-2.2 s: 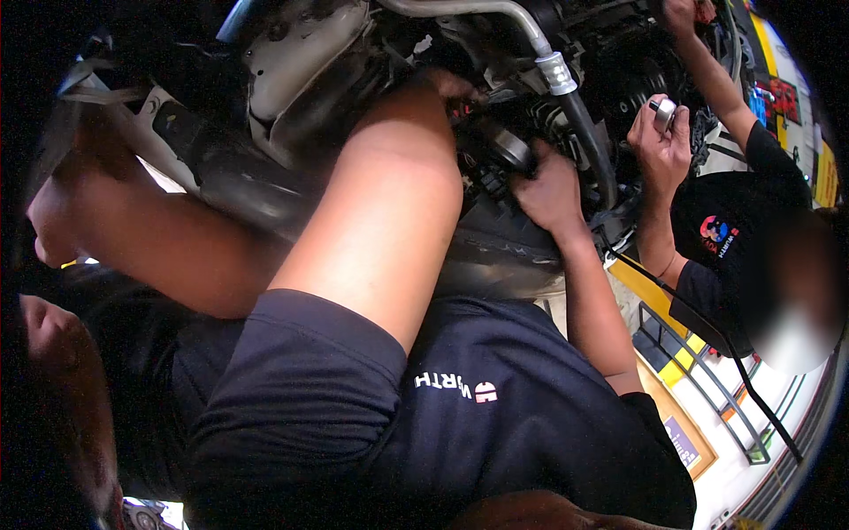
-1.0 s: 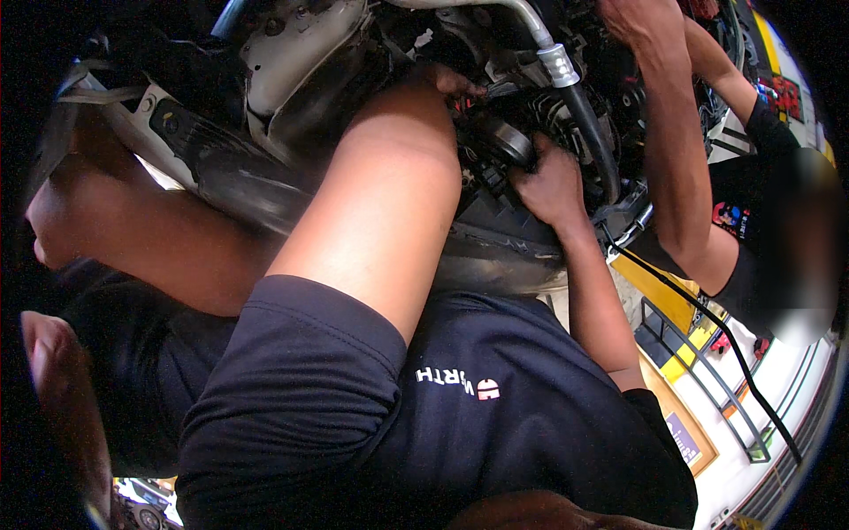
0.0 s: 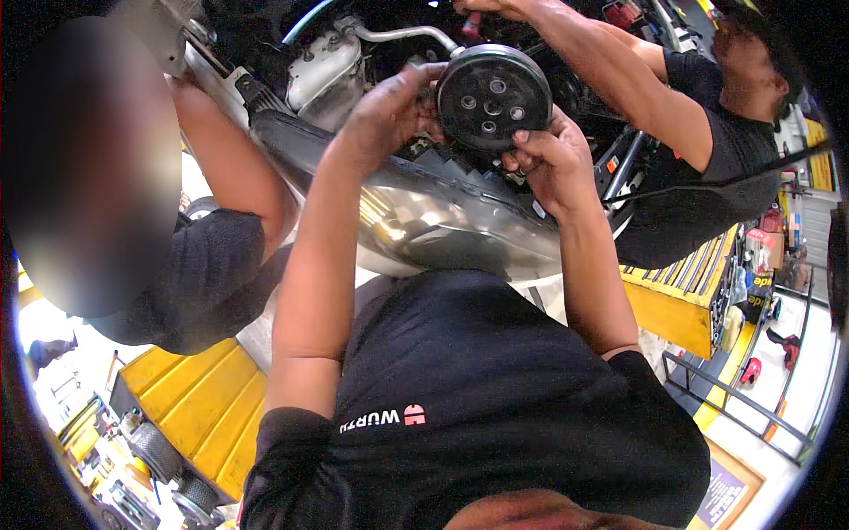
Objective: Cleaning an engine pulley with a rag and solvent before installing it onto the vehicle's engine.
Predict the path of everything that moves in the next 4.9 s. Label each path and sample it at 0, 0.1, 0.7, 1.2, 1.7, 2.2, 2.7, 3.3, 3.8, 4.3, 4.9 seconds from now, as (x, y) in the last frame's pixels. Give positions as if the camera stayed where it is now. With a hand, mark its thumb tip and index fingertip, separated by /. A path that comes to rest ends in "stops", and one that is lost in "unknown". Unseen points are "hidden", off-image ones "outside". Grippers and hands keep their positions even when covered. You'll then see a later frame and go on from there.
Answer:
round black metal engine pulley: (494, 99) (494, 98) (476, 80) (472, 75) (433, 109) (450, 274) (373, 373) (374, 440) (377, 419) (302, 429) (321, 442)
dirty pink and grey round rag: hidden hidden hidden hidden hidden hidden (438, 379) (368, 384) (375, 398) (346, 409) (316, 429)
left hand: (426, 69)/(460, 73) (445, 86)/(460, 76) (445, 83)/(449, 82) (425, 60)/(432, 62) (366, 76)/(407, 67) (420, 242)/(474, 228) (352, 398)/(350, 356) (370, 460)/(352, 428) (370, 415)/(374, 398) (287, 434)/(291, 418) (315, 442)/(315, 432)
right hand: (520, 136)/(514, 111) (517, 131)/(514, 113) (491, 94)/(498, 84) (475, 97)/(495, 84) (442, 175)/(458, 143) (577, 344)/(573, 319) (444, 390)/(432, 376) (371, 401)/(373, 377) (402, 409)/(399, 407) (334, 399)/(335, 390) (349, 442)/(346, 437)

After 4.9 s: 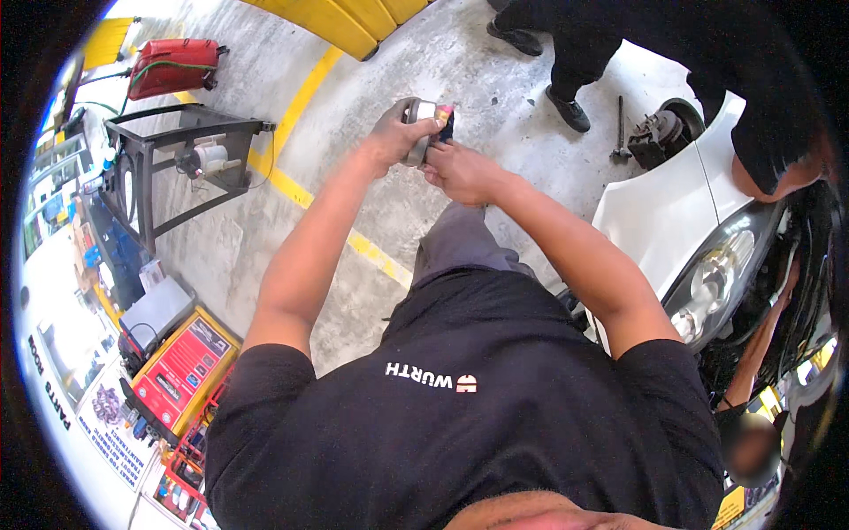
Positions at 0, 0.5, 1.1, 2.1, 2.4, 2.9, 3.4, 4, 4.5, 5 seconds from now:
round black metal engine pulley: (423, 130) (308, 145) (287, 232) (262, 192) (247, 191) (256, 188) (249, 192) (252, 186) (256, 188) (206, 188)
dirty pink and grey round rag: (444, 122) (445, 146) (346, 182) (285, 159) (322, 224) (292, 196) (271, 207) (263, 227) (275, 237) (325, 191)
left hand: (436, 122)/(432, 117) (328, 152)/(307, 117) (261, 219)/(285, 203) (247, 182)/(270, 164) (220, 192)/(249, 165) (261, 185)/(263, 157) (231, 164)/(257, 160) (223, 169)/(248, 162) (258, 182)/(264, 158) (186, 177)/(202, 167)
right hand: (432, 175)/(432, 167) (481, 118)/(460, 113) (373, 200)/(350, 182) (304, 185)/(286, 166) (313, 205)/(298, 180) (294, 214)/(290, 208) (267, 230)/(260, 210) (242, 217)/(252, 212) (276, 228)/(265, 211) (325, 185)/(325, 177)

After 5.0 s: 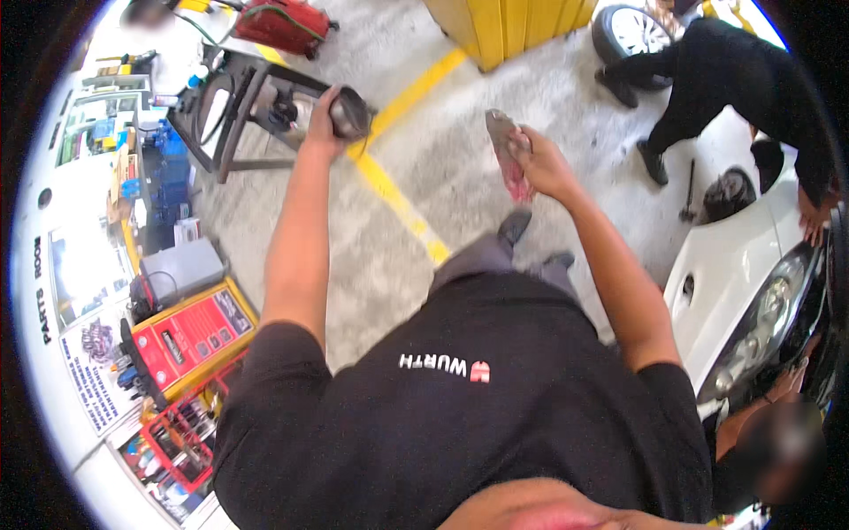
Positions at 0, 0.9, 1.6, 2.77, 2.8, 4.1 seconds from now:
round black metal engine pulley: (349, 114) (451, 113) (529, 103) (488, 55) (491, 53) outside
dirty pink and grey round rag: (508, 155) (477, 109) (540, 158) (458, 105) (463, 106) outside
left hand: (334, 90)/(350, 92) (457, 82)/(473, 97) (511, 68)/(544, 85) (496, 51)/(502, 39) (497, 54)/(503, 36) outside
right hand: (515, 148)/(508, 143) (483, 150)/(471, 141) (538, 139)/(542, 147) (474, 98)/(464, 86) (470, 97)/(461, 87) outside

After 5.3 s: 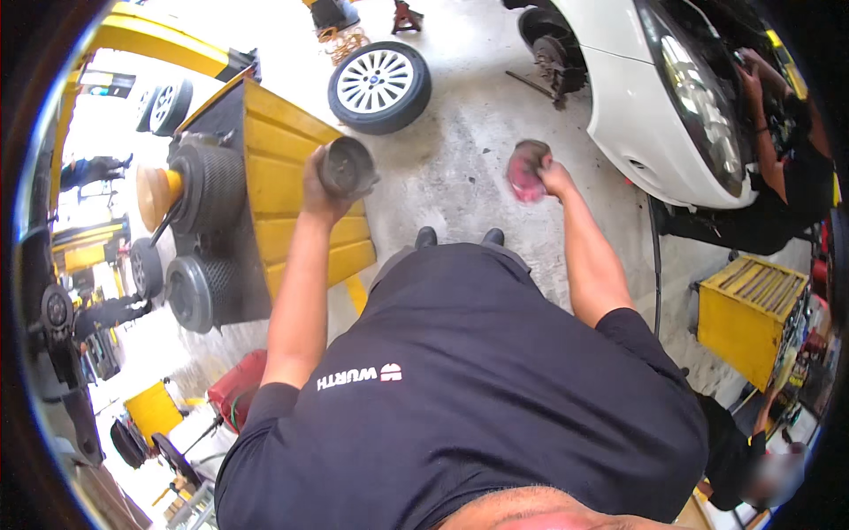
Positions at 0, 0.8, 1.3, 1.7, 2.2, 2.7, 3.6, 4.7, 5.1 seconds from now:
round black metal engine pulley: (346, 167) (397, 141) (410, 147) (424, 156) (363, 186) (441, 101) outside (516, 32) (505, 78)
dirty pink and grey round rag: (528, 171) (421, 196) (426, 197) (459, 151) (615, 224) (665, 149) (740, 136) hidden hidden
left hand: (321, 146)/(357, 146) (401, 132)/(410, 119) (416, 134)/(423, 128) (434, 130)/(440, 148) (385, 160)/(385, 175) (455, 98)/(444, 101) outside (499, 5)/(514, 21) (493, 51)/(502, 73)
right hand: (537, 170)/(532, 168) (413, 184)/(402, 176) (418, 184)/(408, 181) (466, 166)/(452, 165) (612, 221)/(613, 219) (664, 141)/(659, 142) (744, 166)/(744, 158) (655, 74)/(656, 70) (668, 76)/(666, 80)

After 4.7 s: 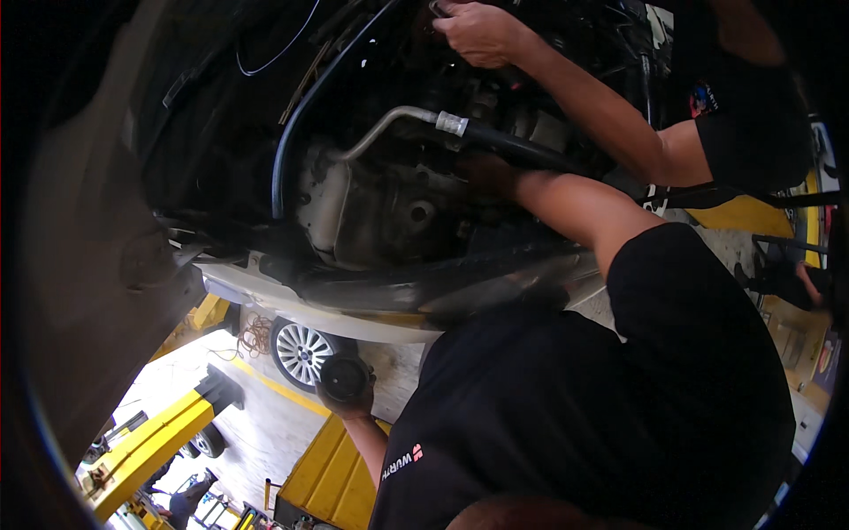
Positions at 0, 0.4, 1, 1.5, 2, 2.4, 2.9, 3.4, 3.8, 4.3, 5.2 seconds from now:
round black metal engine pulley: (345, 379) (381, 394) (371, 385) (381, 384) (374, 375) (316, 388) (377, 345) (373, 353) (257, 397) (249, 464) (291, 431)
dirty pink and grey round rag: hidden hidden hidden hidden (476, 187) (670, 292) (595, 275) (579, 257) (585, 261) stops
left hand: (313, 385)/(330, 359) (354, 394)/(374, 380) (342, 384)/(365, 368) (351, 378)/(373, 366) (346, 370)/(369, 358) (266, 374)/(302, 344) (304, 329)/(388, 288) (312, 344)/(369, 301) (249, 394)/(246, 379) (231, 469)/(234, 449) (254, 441)/(276, 384)
right hand: (461, 182)/(457, 166) (474, 176)/(477, 173) (465, 178)/(461, 171) (470, 180)/(473, 176) (502, 187)/(470, 175) (709, 263)/(706, 225) (626, 243)/(626, 216) (618, 227)/(630, 213) (651, 234)/(657, 216) (435, 287)/(423, 254) (312, 389)/(299, 374)

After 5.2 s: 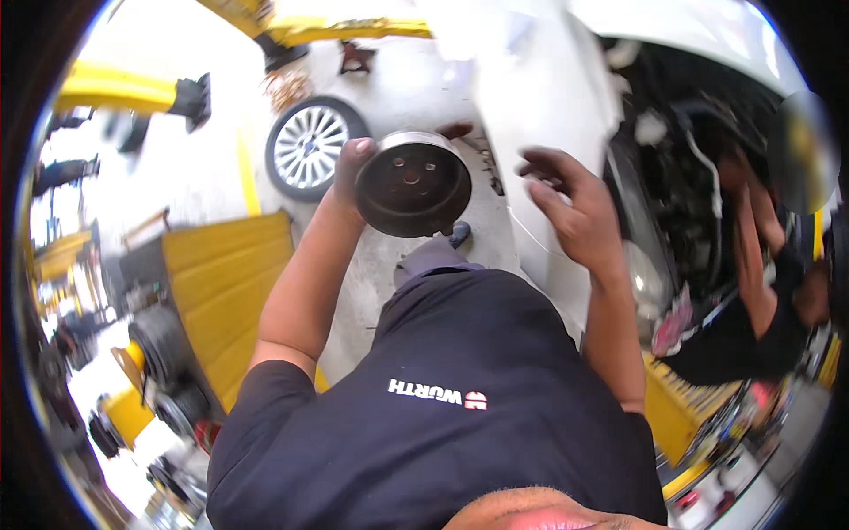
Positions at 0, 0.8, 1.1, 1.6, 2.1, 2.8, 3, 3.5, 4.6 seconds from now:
round black metal engine pulley: (413, 184) (646, 310) (690, 277) (696, 226) (713, 241) (698, 225) (699, 238) (686, 219) (604, 185)
left hand: (355, 136)/(458, 130) (690, 305)/(665, 286) (736, 271)/(712, 259) (718, 204)/(705, 207) (724, 213)/(717, 226) (685, 214)/(686, 202) (693, 227)/(687, 216) (670, 213)/(669, 203) (596, 168)/(599, 158)
right hand: (535, 187)/(529, 161) (653, 314)/(660, 297) (697, 277)/(699, 264) (715, 281)/(710, 275) (705, 258)/(717, 261) (699, 241)/(711, 249) (705, 253)/(709, 262) (686, 243)/(691, 255) (695, 285)/(696, 282)

